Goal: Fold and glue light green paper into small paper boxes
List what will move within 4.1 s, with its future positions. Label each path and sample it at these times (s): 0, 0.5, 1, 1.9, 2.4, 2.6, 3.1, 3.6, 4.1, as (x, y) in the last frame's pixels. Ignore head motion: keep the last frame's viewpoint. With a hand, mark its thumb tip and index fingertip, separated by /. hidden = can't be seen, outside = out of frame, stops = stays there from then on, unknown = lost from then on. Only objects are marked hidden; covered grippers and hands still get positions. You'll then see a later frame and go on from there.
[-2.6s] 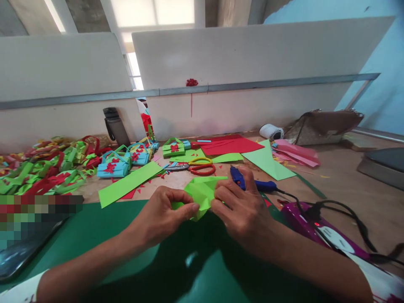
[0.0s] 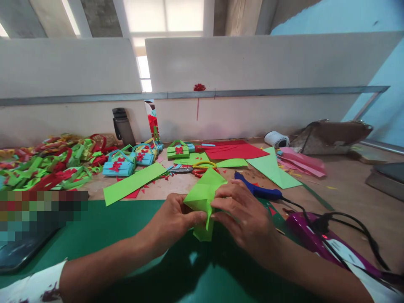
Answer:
left hand: (216, 218)/(214, 220) (212, 224)/(210, 222) (208, 222)/(209, 222) (209, 212)/(205, 202) (201, 205)/(205, 204) (201, 203)/(205, 206) (203, 210)/(203, 204) (200, 206)/(205, 207) (196, 209)/(203, 215)
right hand: (215, 209)/(211, 208) (224, 199)/(215, 205) (226, 201)/(216, 207) (227, 198)/(218, 206) (227, 198)/(219, 207) stops

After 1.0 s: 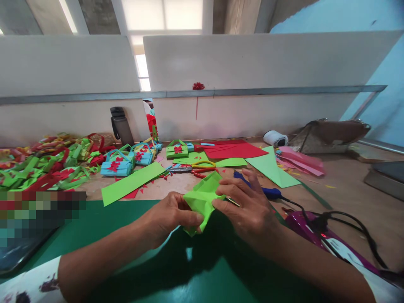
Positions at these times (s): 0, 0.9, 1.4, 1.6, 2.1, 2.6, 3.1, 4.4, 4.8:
folded light green paper box: (203, 200) (207, 198) (207, 196) (207, 196) (207, 194) (208, 193) (209, 194) (211, 198) (211, 197)
left hand: (207, 222)/(207, 221) (208, 211)/(204, 201) (200, 205)/(204, 203) (199, 203)/(203, 205) (202, 210)/(201, 204) (199, 206)/(203, 206) (195, 208)/(202, 215) (196, 209)/(204, 215) (198, 210)/(205, 215)
right hand: (225, 200)/(214, 206) (226, 197)/(217, 206) (226, 197)/(218, 207) (227, 199)/(219, 209) (225, 199)/(219, 208) (226, 198)/(218, 208) (225, 200)/(217, 210) (224, 210)/(216, 218) (218, 210)/(214, 217)

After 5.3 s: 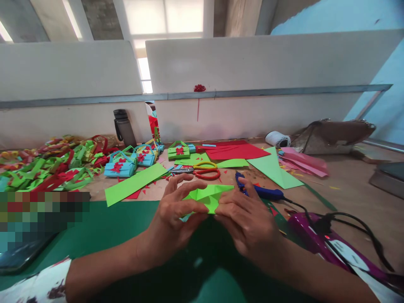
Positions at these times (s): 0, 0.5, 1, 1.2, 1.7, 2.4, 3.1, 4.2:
left hand: (204, 209)/(211, 214) (204, 213)/(213, 221) (199, 206)/(207, 213) (203, 207)/(212, 214) (197, 204)/(202, 213) (202, 211)/(210, 223) (202, 201)/(200, 194) (203, 206)/(209, 208)
right hand: (219, 211)/(218, 219) (220, 216)/(212, 219) (220, 211)/(212, 211) (220, 211)/(212, 217) (223, 206)/(217, 213) (223, 222)/(211, 221) (229, 198)/(221, 204) (224, 214)/(216, 216)

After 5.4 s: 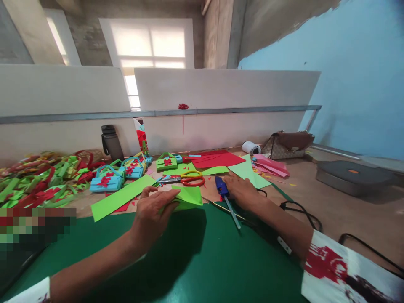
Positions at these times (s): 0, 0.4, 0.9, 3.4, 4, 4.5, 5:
folded light green paper box: (186, 197) (171, 197) (173, 193) (174, 194) (178, 196) (183, 200) (185, 202)
blue hot glue gun: (223, 188) (213, 172) (225, 191) (226, 179) (216, 190) (226, 194) (226, 194)
left hand: (176, 198)/(181, 192) (163, 198)/(166, 190) (170, 198)/(171, 202) (171, 201)/(172, 206) (175, 203)/(177, 206) (179, 208)/(181, 213) (183, 211)/(184, 218)
right hand: (224, 190)/(224, 181) (209, 183)/(214, 185) (221, 203)/(214, 200) (219, 185)/(217, 173) (230, 190)/(221, 184) (192, 210)/(193, 210) (194, 212)/(192, 216)

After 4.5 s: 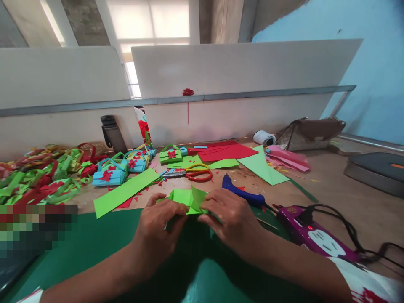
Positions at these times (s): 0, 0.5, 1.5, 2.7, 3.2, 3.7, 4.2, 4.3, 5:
folded light green paper box: (189, 201) (191, 204) (192, 206) (192, 210) (192, 206) (188, 202) (187, 201) (187, 200) (194, 219)
left hand: (183, 211)/(186, 218) (188, 215)/(189, 225) (188, 217)/(195, 229) (196, 225)/(197, 235) (211, 219)/(213, 220) (209, 216)/(210, 217) (208, 217)/(206, 221) (207, 218)/(207, 222) (165, 175)/(173, 169)
right hand: (199, 213)/(200, 213) (202, 216)/(199, 220) (205, 223)/(199, 231) (202, 227)/(202, 238) (212, 222)/(213, 236) (212, 220)/(209, 229) (210, 219)/(210, 232) (209, 220)/(211, 232) (217, 187)/(217, 196)

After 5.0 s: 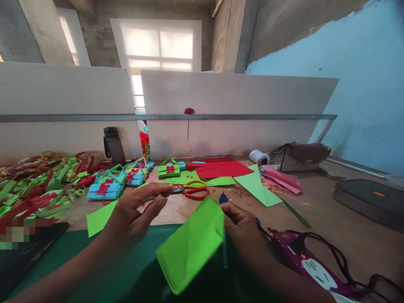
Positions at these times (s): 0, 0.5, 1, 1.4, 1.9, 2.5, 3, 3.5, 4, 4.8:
folded light green paper box: (191, 244) (187, 222) (191, 240) (192, 241) (185, 253) (192, 240) (192, 256) (192, 250) (194, 246) (195, 248)
left hand: (166, 200)/(173, 192) (174, 211)/(182, 190) (176, 247)/(181, 237) (181, 238)/(185, 235) (195, 240)/(197, 238) (199, 239)/(197, 228) (197, 243)/(194, 243) (202, 239)/(200, 246) (200, 239)/(195, 246) (202, 246)/(198, 254)
right hand: (214, 212)/(213, 220) (215, 213)/(214, 219) (218, 213)/(214, 217) (217, 214)/(212, 218) (212, 215)/(208, 213) (207, 235)/(200, 222) (206, 239)/(198, 228) (205, 240)/(196, 231) (202, 233)/(195, 226) (201, 235)/(194, 227)

